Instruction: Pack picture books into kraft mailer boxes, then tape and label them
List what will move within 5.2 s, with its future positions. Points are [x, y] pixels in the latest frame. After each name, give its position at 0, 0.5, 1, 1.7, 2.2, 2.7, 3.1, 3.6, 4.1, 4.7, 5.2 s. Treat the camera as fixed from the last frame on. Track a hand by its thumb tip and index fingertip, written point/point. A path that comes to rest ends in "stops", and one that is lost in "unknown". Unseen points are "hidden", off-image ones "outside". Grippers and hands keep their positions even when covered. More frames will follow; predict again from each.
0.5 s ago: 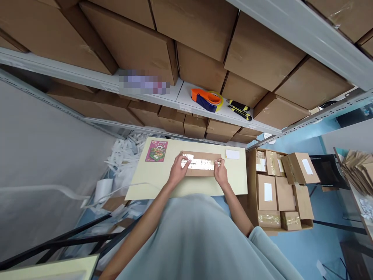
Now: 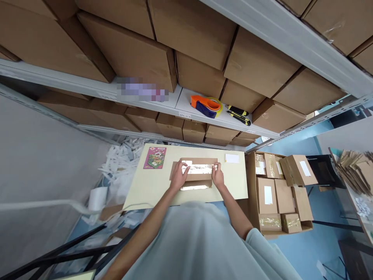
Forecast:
orange and blue tape dispenser: [206, 106] [206, 106] [200, 104] [198, 127] [193, 178] [195, 185] [194, 190] [196, 195] [210, 177] [203, 166] [203, 167]
left hand: [188, 165]/[187, 166] [188, 166]/[185, 167] [198, 115]/[202, 111] [175, 146]/[177, 140] [170, 171]/[176, 164] [176, 181]/[182, 178] [179, 184]/[182, 185] [184, 184]/[182, 188] [165, 172]/[164, 174] [170, 167]/[168, 170] unknown
right hand: [214, 165]/[213, 164] [212, 166]/[211, 166] [203, 112]/[205, 104] [196, 139]/[198, 132] [189, 193]/[193, 179] [196, 201]/[201, 191] [198, 203]/[201, 194] [196, 201]/[200, 199] [208, 182]/[216, 180] [199, 170]/[209, 169] [199, 171]/[209, 169]

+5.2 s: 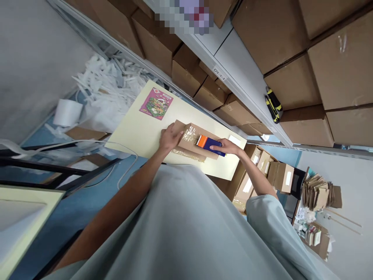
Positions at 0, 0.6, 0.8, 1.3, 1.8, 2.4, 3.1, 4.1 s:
kraft cardboard box: [198, 142] [196, 142] [196, 142] [196, 142] [200, 147] [207, 156] [203, 147] [204, 146]
orange and blue tape dispenser: [211, 145] [224, 153] [243, 163] [234, 159] [227, 155] [254, 70] [247, 76] [247, 76]
right hand: [208, 149]/[216, 150] [224, 160]/[228, 161] [242, 168]/[243, 169] [231, 162]/[237, 163] [227, 159]/[230, 160] [254, 91]/[255, 86] [233, 135]/[241, 126] [218, 150]/[223, 149]

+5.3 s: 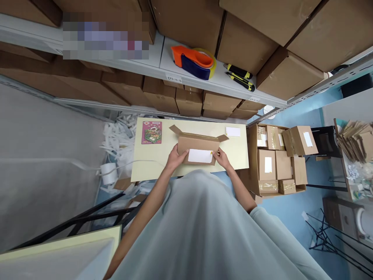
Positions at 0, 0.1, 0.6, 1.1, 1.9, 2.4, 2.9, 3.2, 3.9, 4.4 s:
kraft cardboard box: [199, 148] [197, 144] [196, 152] [195, 141] [197, 143] [196, 146] [197, 145] [195, 147] [190, 148] [199, 146]
right hand: [212, 151]/[212, 146] [213, 150]/[213, 144] [214, 145]/[216, 144] [222, 147]/[222, 147] [211, 133]/[207, 132] [211, 133]/[208, 134] [209, 135]/[206, 132] [206, 139]/[209, 132] [174, 154]/[182, 144] [214, 139]/[220, 131]

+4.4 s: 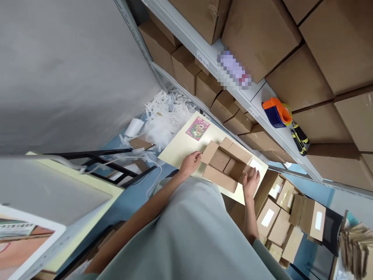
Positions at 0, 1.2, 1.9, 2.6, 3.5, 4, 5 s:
kraft cardboard box: [226, 165] [234, 151] stops
white foam wrap sheet: hidden [152, 136] [152, 136] [145, 142] outside outside [228, 195]
left hand: [201, 155]/[203, 155] [150, 149]/[153, 148] [159, 157]/[158, 156] [163, 156]/[164, 156] [85, 127]/[117, 118] [222, 195]/[232, 187] [219, 181]/[216, 169]
right hand: [247, 172]/[253, 167] [165, 148]/[166, 145] [169, 143]/[170, 142] [171, 137]/[172, 135] [148, 143]/[149, 129] [228, 191]/[223, 180] [256, 204]/[252, 202]

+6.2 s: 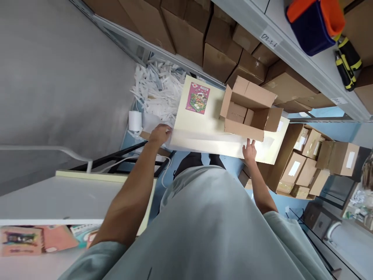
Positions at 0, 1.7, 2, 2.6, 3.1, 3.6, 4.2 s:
pink picture book: [198, 98] [198, 98] [198, 100] [211, 126] [260, 158] [263, 154] [255, 150]
white foam wrap sheet: [213, 142] [217, 142] [218, 140] stops
left hand: [176, 133]/[173, 130] [179, 115]/[178, 116] [198, 106]/[188, 98] [206, 132]/[199, 132] [257, 157]/[248, 154] [247, 143]/[245, 138] [247, 149]/[245, 147]
right hand: [245, 146]/[247, 139] [191, 147]/[189, 149] [219, 145]/[218, 143] [237, 151]/[239, 146] [260, 161]/[254, 155] [261, 154]/[258, 154] [260, 152]/[259, 152]

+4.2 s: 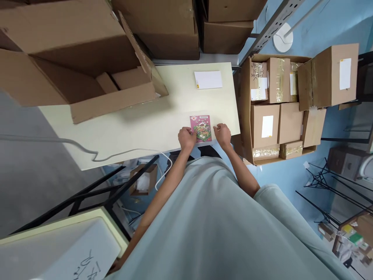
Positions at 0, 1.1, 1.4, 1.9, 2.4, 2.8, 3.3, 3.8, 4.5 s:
pink picture book: [200, 128] [206, 124] [189, 119] [187, 123] [177, 130] stops
white foam wrap sheet: [160, 134] [148, 134] [142, 134] [140, 135] [131, 134] [131, 134] [131, 134] [131, 134] [142, 131]
yellow and black utility knife: outside outside outside outside outside outside outside [215, 114] [180, 113]
left hand: [195, 131]/[191, 130] [208, 130]/[206, 124] [191, 121]/[190, 119] [176, 126]/[180, 123] [162, 85]/[168, 79] unknown
right hand: [214, 127]/[215, 127] [216, 125]/[216, 126] [190, 125]/[188, 125] [195, 132]/[195, 124] [194, 84]/[188, 73] outside outside [212, 120]/[216, 115] [180, 117]/[179, 111]

